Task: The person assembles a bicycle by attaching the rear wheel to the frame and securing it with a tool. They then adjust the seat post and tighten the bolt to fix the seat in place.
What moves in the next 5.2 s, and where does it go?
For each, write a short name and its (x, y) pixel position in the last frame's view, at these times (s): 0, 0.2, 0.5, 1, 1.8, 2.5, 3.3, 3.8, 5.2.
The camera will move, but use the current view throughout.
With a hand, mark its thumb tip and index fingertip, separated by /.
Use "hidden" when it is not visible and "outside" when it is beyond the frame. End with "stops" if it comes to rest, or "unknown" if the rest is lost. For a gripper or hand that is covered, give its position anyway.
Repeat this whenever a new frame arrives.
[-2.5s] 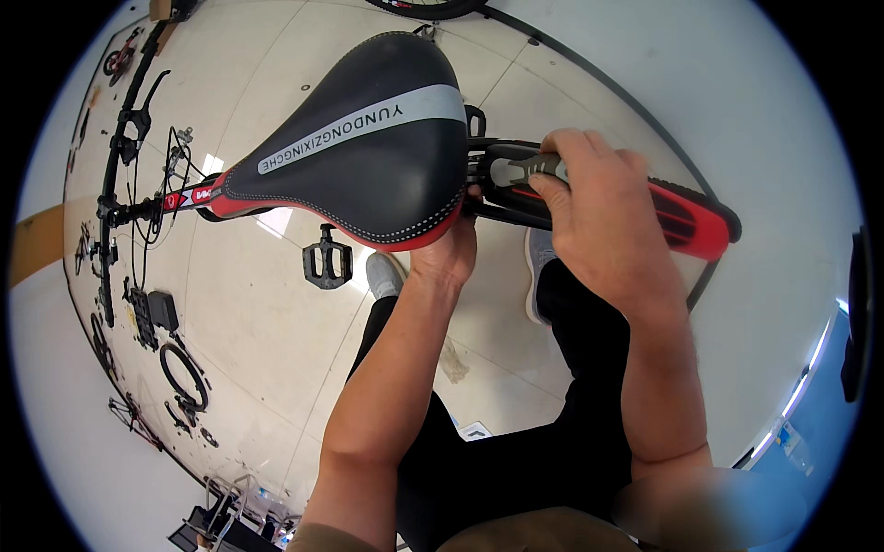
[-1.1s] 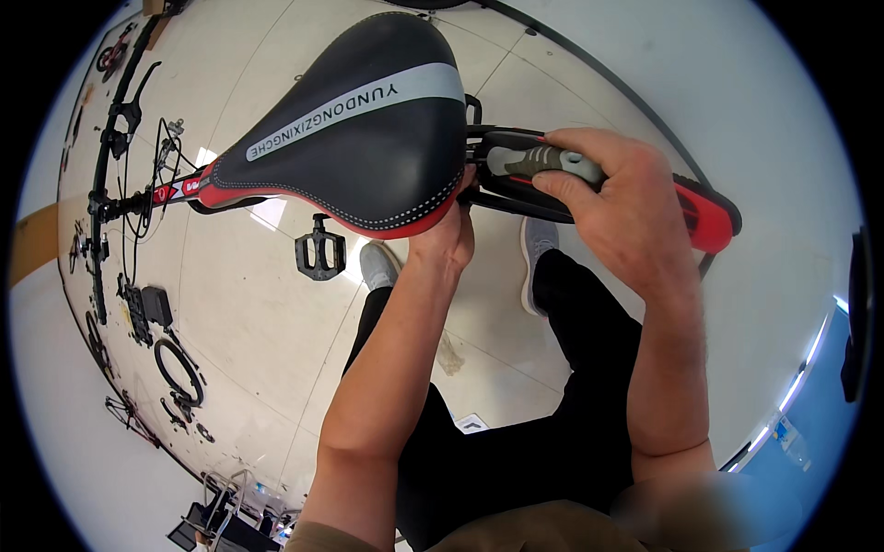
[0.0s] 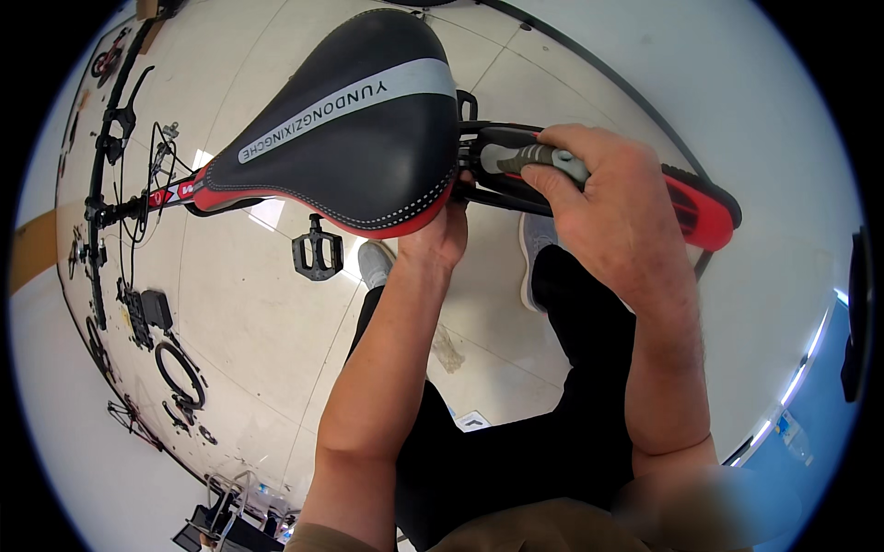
grey and olive screwdriver: (528, 159) (527, 156) (530, 154) (531, 153) (528, 148) (530, 147) (531, 145) (619, 170) (724, 388)
left hand: (447, 159)/(442, 149) (447, 160)/(443, 148) (451, 165)/(443, 151) (458, 164)/(451, 151) (452, 170)/(444, 149) (450, 167)/(444, 149) (448, 166)/(447, 147) (431, 170)/(434, 153) (578, 214)/(583, 120)
right hand: (543, 168)/(556, 160) (544, 165)/(558, 155) (547, 162)/(557, 145) (550, 160)/(558, 143) (578, 160)/(570, 126) (578, 151)/(576, 138) (571, 147)/(576, 144) (685, 204)/(685, 178) (702, 424)/(706, 403)

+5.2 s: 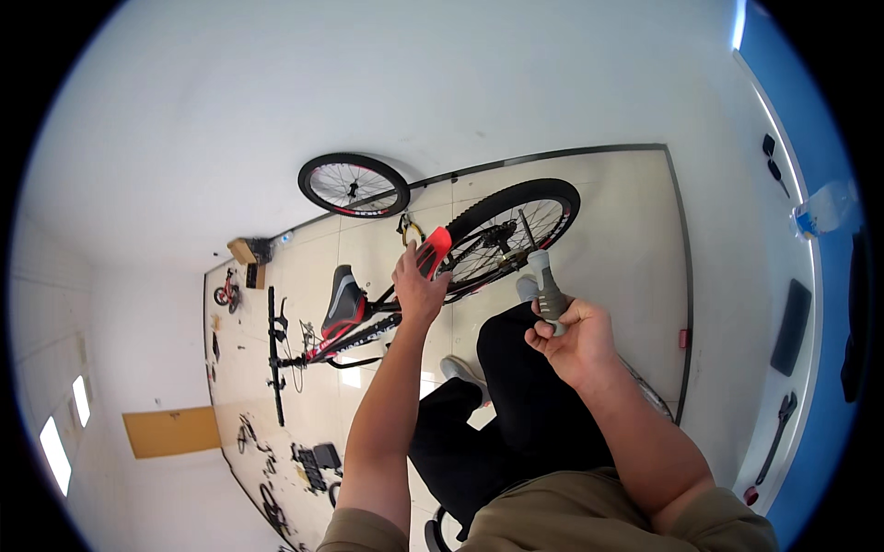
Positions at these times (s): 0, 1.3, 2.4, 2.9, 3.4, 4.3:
grey and olive screwdriver: (546, 280) (544, 282) (544, 279) (586, 258) (590, 252) (590, 250)
left hand: (446, 276)/(413, 246) (442, 264)/(418, 218) (453, 386)/(448, 380) (489, 383)/(486, 377) (499, 370)/(496, 361) (498, 370)/(496, 360)
right hand: (563, 315)/(547, 300) (558, 320)/(548, 306) (563, 312)/(548, 298) (595, 286)/(584, 273) (599, 263)/(589, 254) (596, 260)/(585, 255)

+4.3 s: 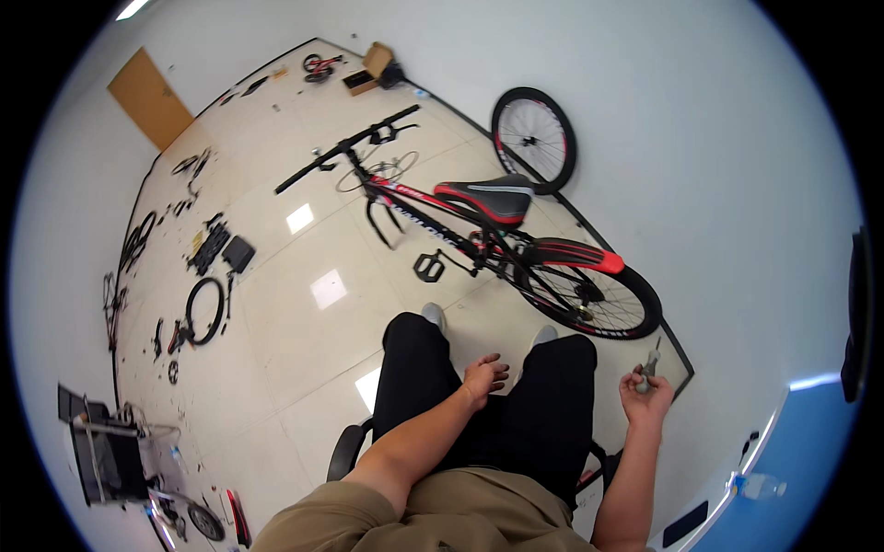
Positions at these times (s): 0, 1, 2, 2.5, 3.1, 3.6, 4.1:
grey and olive screwdriver: (649, 368) (651, 366) (650, 366) (650, 367) (649, 366) (648, 364) (612, 341)
left hand: (501, 365)/(496, 356) (499, 367)/(493, 358) (497, 367)/(492, 358) (497, 368)/(492, 358) (497, 368)/(492, 358) (494, 366)/(485, 356) (483, 364)/(479, 354)
right hand: (648, 377)/(641, 367) (656, 363)/(648, 365) (655, 363)/(649, 366) (655, 362)/(649, 365) (654, 362)/(648, 365) (653, 362)/(646, 365) (608, 356)/(604, 352)

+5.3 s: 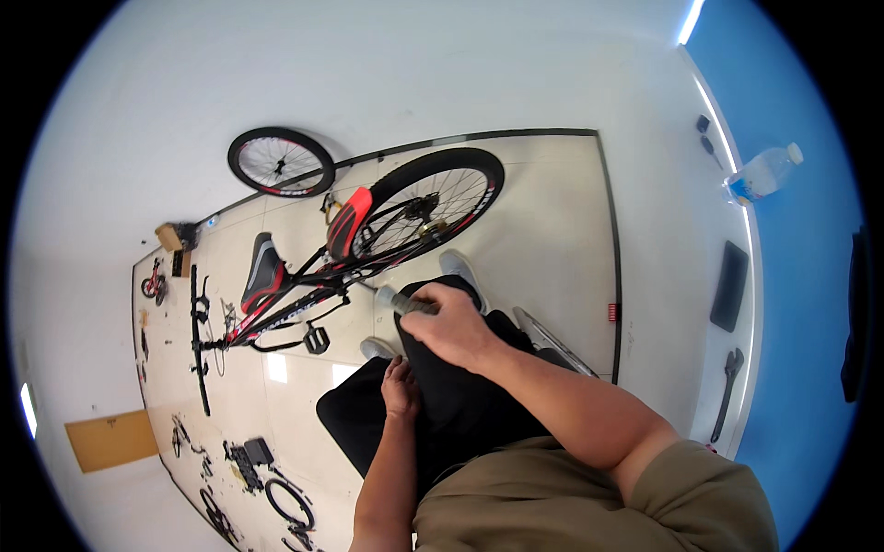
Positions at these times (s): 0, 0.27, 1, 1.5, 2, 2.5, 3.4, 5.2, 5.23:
grey and olive screwdriver: (396, 301) (417, 281) (404, 296) (404, 295) (404, 295) (405, 294) (411, 292) (370, 309) (369, 312)
left hand: (405, 362)/(402, 351) (407, 360)/(404, 351) (405, 361)/(404, 350) (406, 360)/(403, 351) (406, 361)/(404, 351) (407, 361)/(403, 352) (328, 346)/(326, 343) stops
right hand: (409, 317)/(411, 307) (422, 294)/(426, 300) (412, 310)/(416, 316) (414, 309)/(416, 312) (415, 309)/(418, 312) (416, 307)/(419, 311) (415, 299)/(417, 293) (368, 312)/(378, 304) (368, 314)/(378, 306)

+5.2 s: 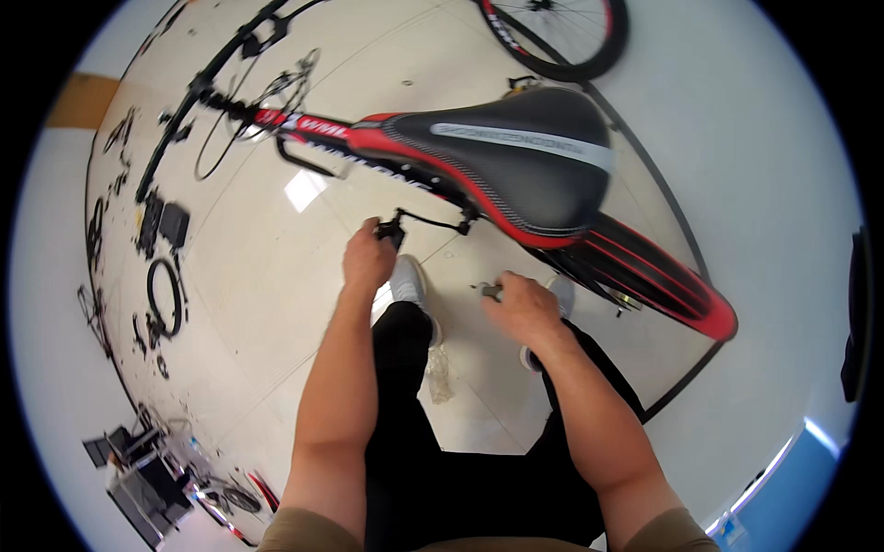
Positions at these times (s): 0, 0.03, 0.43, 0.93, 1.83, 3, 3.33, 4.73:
grey and olive screwdriver: (492, 291) (488, 292) (467, 298) (464, 294) (465, 292) (459, 285) hidden hidden
black bicycle pedal: (389, 235) (387, 234) (373, 235) (392, 250) (372, 240) (365, 236) (376, 240) (376, 235)
left hand: (387, 238)/(376, 220) (386, 239)/(374, 221) (377, 246)/(374, 248) (399, 260)/(394, 266) (382, 247)/(369, 245) (380, 249)/(364, 224) (397, 251)/(377, 221) (405, 263)/(375, 225)
right hand: (491, 297)/(504, 292) (489, 299)/(501, 294) (474, 311)/(481, 305) (476, 310)/(475, 303) (471, 315)/(474, 310) (464, 315)/(469, 312) (469, 317)/(467, 312) (470, 321)/(467, 312)

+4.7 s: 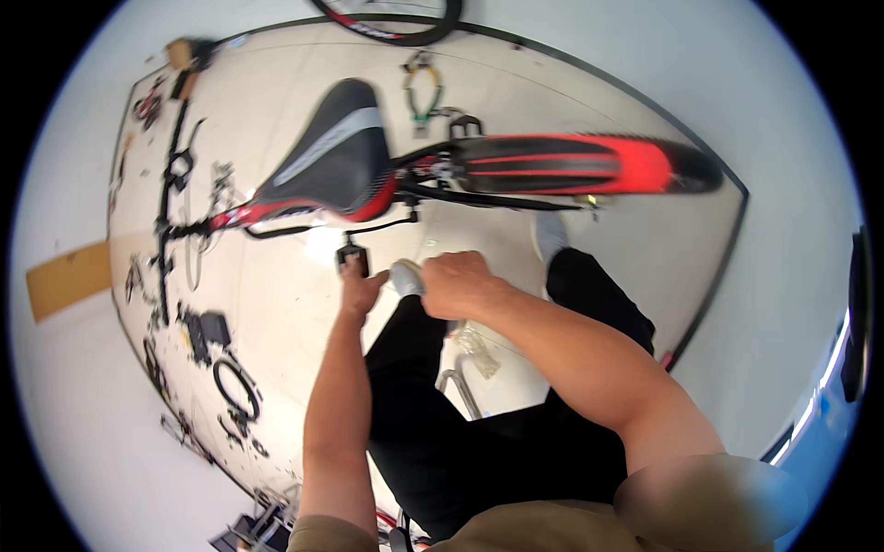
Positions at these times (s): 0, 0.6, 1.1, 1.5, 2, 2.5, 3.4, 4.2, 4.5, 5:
left hand: (388, 272)/(353, 252) (403, 278)/(367, 255) (412, 273)/(376, 255) (415, 270)/(372, 253) (413, 268)/(373, 254) (412, 266)/(373, 256) (410, 273)/(371, 256) (406, 269)/(364, 255) (405, 268)/(371, 257) (402, 267)/(371, 253)
right hand: (440, 297)/(439, 289) (445, 283)/(455, 274) (451, 282)/(461, 267) (450, 285)/(459, 267) (450, 286)/(460, 269) (447, 288)/(457, 273) (447, 286)/(451, 275) stops

